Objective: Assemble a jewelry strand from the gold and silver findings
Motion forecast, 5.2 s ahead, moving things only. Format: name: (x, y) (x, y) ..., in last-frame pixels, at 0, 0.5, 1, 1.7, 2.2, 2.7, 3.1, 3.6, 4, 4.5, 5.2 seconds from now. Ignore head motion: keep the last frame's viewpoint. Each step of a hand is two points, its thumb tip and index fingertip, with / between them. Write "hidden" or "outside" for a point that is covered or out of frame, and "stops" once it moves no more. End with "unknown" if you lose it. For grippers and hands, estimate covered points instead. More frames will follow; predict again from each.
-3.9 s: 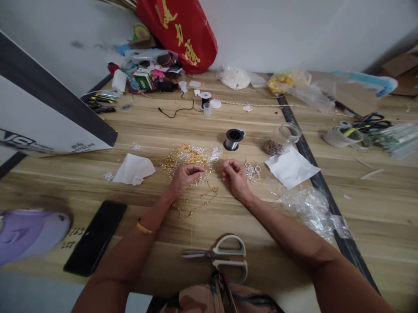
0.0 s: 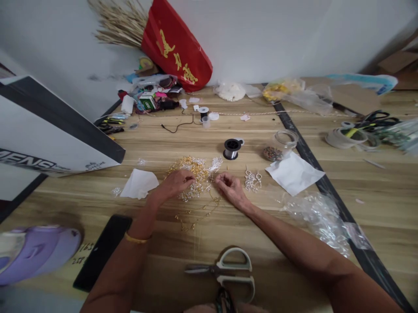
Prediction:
left hand: (194, 181)/(196, 184) (203, 174)/(205, 174) (195, 176)/(198, 178) (214, 179)/(214, 181) (212, 178)/(211, 182) (201, 175)/(204, 177) (204, 174)/(206, 175) (201, 176)/(202, 178) (206, 175)/(207, 176) (202, 175)/(204, 177) (196, 172)/(197, 173)

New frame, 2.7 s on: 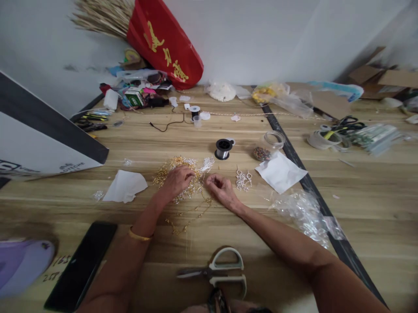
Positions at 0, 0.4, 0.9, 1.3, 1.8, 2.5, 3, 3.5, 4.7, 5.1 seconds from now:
left hand: (193, 176)/(196, 178) (196, 174)/(198, 176) (192, 176)/(194, 178) (197, 176)/(199, 177) (194, 176)/(195, 178) (187, 173)/(189, 174) (184, 176)/(185, 178) (186, 177)/(186, 179) (193, 178)/(193, 180) (192, 177)/(191, 177)

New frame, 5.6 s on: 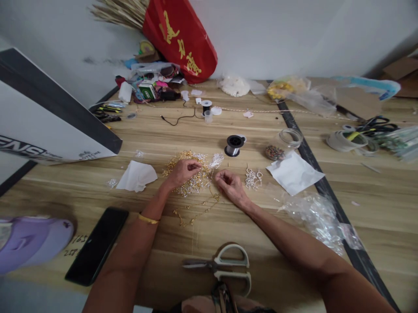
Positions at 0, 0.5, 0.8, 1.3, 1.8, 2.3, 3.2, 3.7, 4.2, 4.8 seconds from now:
left hand: (201, 171)/(202, 169) (201, 171)/(202, 170) (201, 170)/(201, 170) (199, 167)/(199, 168) (194, 163)/(194, 162) (193, 165)/(192, 164) (212, 174)/(211, 173) unknown

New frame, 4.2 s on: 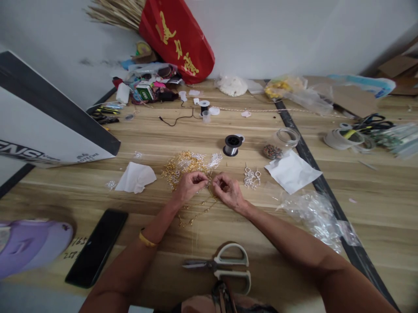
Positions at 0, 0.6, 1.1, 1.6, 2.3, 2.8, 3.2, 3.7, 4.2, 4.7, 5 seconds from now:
left hand: (208, 182)/(208, 182) (209, 184)/(209, 183) (210, 184)/(210, 184) (211, 185)/(210, 184) (212, 184)/(211, 181) (213, 184)/(212, 182) (210, 180)/(210, 183) (208, 178)/(207, 180) (209, 180)/(208, 181) (199, 172)/(198, 176) (188, 168)/(189, 169)

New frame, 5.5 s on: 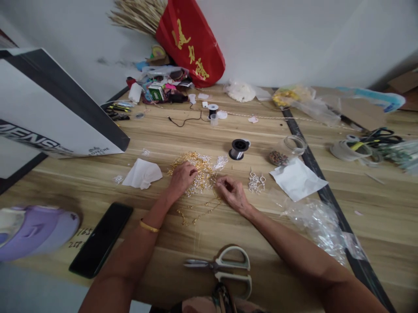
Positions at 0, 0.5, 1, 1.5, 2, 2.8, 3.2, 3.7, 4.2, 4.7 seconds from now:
left hand: (197, 172)/(198, 174) (196, 172)/(198, 176) (196, 170)/(197, 171) (201, 169)/(199, 166) (203, 168)/(200, 168) (213, 177)/(208, 176) (216, 181)/(213, 181) (217, 183)/(215, 182) (215, 183)/(215, 183) (214, 186)/(215, 187)

